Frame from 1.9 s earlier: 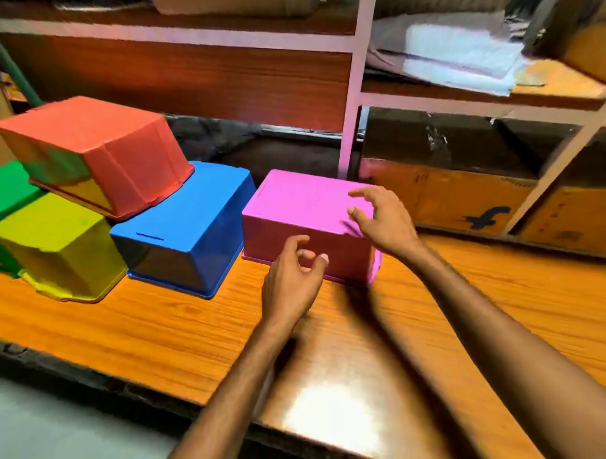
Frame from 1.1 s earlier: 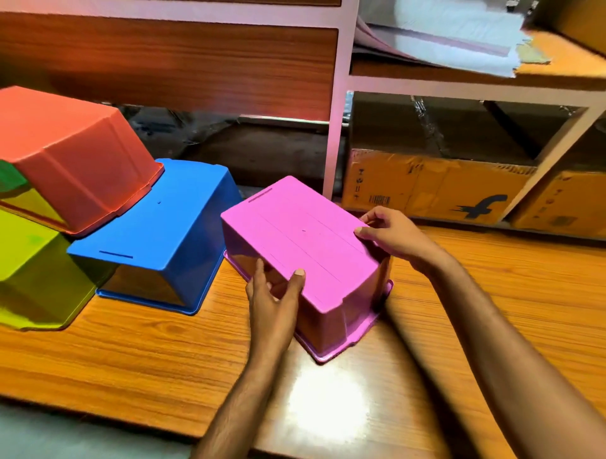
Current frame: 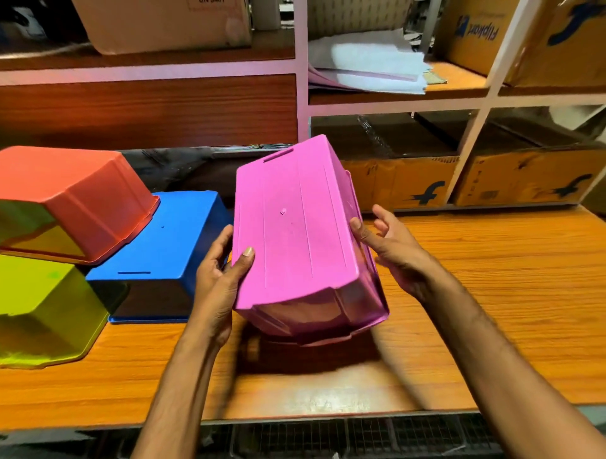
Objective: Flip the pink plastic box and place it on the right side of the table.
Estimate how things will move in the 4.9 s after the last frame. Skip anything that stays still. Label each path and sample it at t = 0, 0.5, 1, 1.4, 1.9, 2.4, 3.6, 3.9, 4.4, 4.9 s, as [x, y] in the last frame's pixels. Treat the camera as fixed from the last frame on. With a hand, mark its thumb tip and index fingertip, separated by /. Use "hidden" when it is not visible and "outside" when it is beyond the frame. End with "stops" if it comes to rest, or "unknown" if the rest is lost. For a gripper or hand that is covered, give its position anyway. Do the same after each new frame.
pink plastic box: [303, 241] [324, 245] [315, 223] [341, 235] [345, 232] [340, 231] outside outside outside outside
left hand: [256, 252]/[235, 224] [287, 239]/[287, 225] [337, 248]/[328, 228] [314, 259]/[312, 236] [283, 247]/[280, 242] [274, 287]/[270, 259] outside outside outside outside
right hand: [345, 221]/[363, 214] [363, 217]/[350, 210] [345, 206]/[335, 198] [360, 178]/[352, 173] [386, 226]/[390, 205] [405, 274]/[397, 221] outside unknown

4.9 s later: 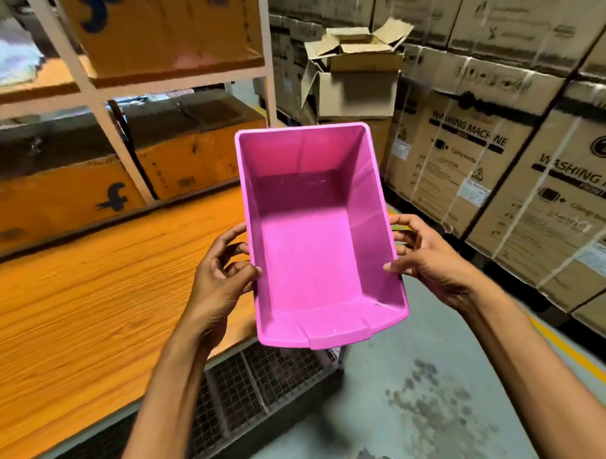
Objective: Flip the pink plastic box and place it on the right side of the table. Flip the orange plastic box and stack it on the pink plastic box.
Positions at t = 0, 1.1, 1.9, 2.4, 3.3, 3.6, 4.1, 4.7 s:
pink plastic box: [317, 237] [275, 194] [272, 192] [272, 192] [272, 189] [272, 189] [272, 189] hidden
left hand: [257, 271]/[248, 227] [256, 193]/[255, 183] [250, 191]/[248, 183] [249, 191]/[252, 178] [285, 236]/[273, 226] [282, 338]/[275, 321] outside outside
right hand: [390, 275]/[381, 227] [324, 170]/[322, 167] [316, 167]/[311, 167] [317, 168]/[310, 168] [357, 193]/[344, 179] [351, 274]/[334, 264] outside outside

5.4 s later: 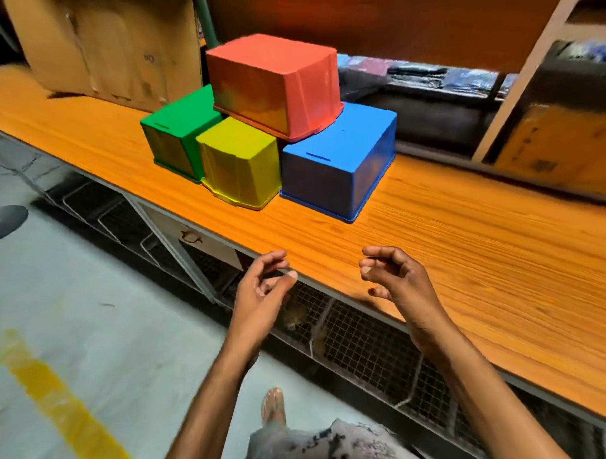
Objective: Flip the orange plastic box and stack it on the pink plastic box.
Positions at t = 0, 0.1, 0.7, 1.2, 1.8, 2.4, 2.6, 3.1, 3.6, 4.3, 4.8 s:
orange plastic box: [276, 85] [276, 85] [276, 85] [282, 100] [272, 115] [270, 66] [274, 75] [272, 65] [266, 67] [295, 104] [279, 108]
left hand: [293, 276]/[286, 253] [277, 247]/[273, 226] [256, 105]/[254, 89] [274, 75]/[260, 76] [214, 80]/[216, 81] [193, 56]/[197, 45] [182, 56]/[193, 49] [175, 50]/[170, 22] [195, 36]/[198, 19] [248, 1]/[249, 27] [279, 21]/[263, 23]
right hand: [365, 271]/[364, 252] [345, 248]/[346, 232] [298, 73]/[307, 63] [323, 49]/[329, 62] [292, 63]/[287, 81] [292, 23]/[282, 26] [281, 31]/[288, 24] [284, 44]/[275, 30] [264, 26]/[251, 17] [297, 93]/[291, 87] [294, 98]/[291, 85]

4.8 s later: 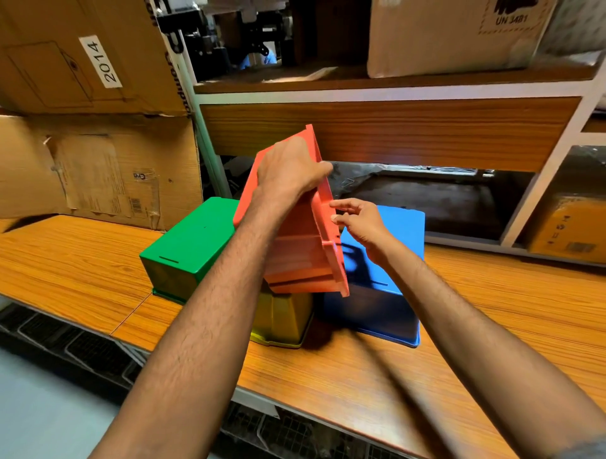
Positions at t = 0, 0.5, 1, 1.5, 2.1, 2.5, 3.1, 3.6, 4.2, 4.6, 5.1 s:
orange plastic box: [295, 218] [282, 202] [290, 168] [335, 171] [550, 290] outside hidden hidden hidden hidden hidden
left hand: [328, 164]/[305, 164] [232, 163]/[242, 173] [234, 218]/[240, 198] [269, 201]/[276, 182] [449, 221]/[460, 219] outside unknown
right hand: [335, 224]/[329, 210] [335, 205]/[334, 195] [340, 193]/[339, 146] [407, 199]/[403, 145] outside unknown

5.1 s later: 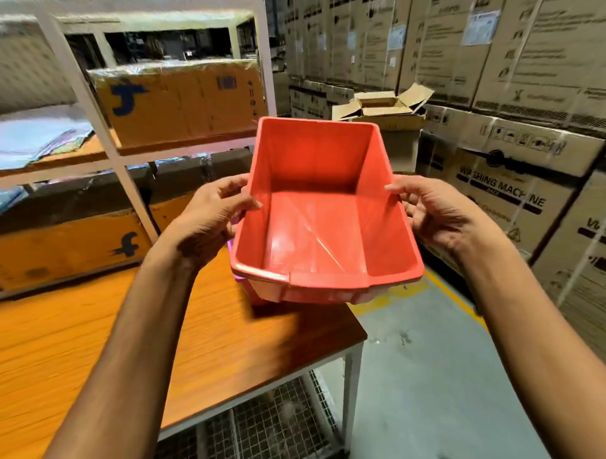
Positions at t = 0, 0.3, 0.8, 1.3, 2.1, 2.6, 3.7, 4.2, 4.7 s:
orange plastic box: [324, 213] [309, 183] [313, 159] [301, 92] [279, 127] [261, 126] [268, 203] [270, 219] [270, 223]
left hand: [256, 207]/[264, 178] [248, 172]/[257, 140] [240, 127]/[243, 92] [265, 137]/[232, 123] [249, 154]/[233, 134] [215, 179]/[198, 156] [218, 201]/[222, 198] [224, 219]/[228, 217] [223, 222]/[219, 214]
right hand: [383, 192]/[374, 180] [378, 141]/[392, 113] [363, 97]/[363, 96] [368, 153]/[363, 143] [338, 157]/[337, 144] [321, 154]/[307, 115] [304, 182]/[294, 174] [299, 206]/[291, 200] [307, 206]/[302, 197]

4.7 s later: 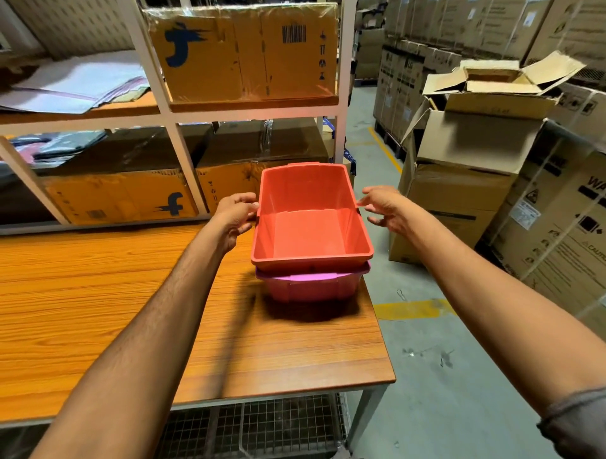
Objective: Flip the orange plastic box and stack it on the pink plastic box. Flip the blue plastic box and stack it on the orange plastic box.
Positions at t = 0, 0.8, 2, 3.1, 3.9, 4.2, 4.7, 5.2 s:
left hand: [257, 208]/[256, 196] [275, 346]/[262, 313] outside outside outside outside outside outside
right hand: [359, 206]/[357, 193] [338, 331]/[328, 306] outside outside outside outside outside outside

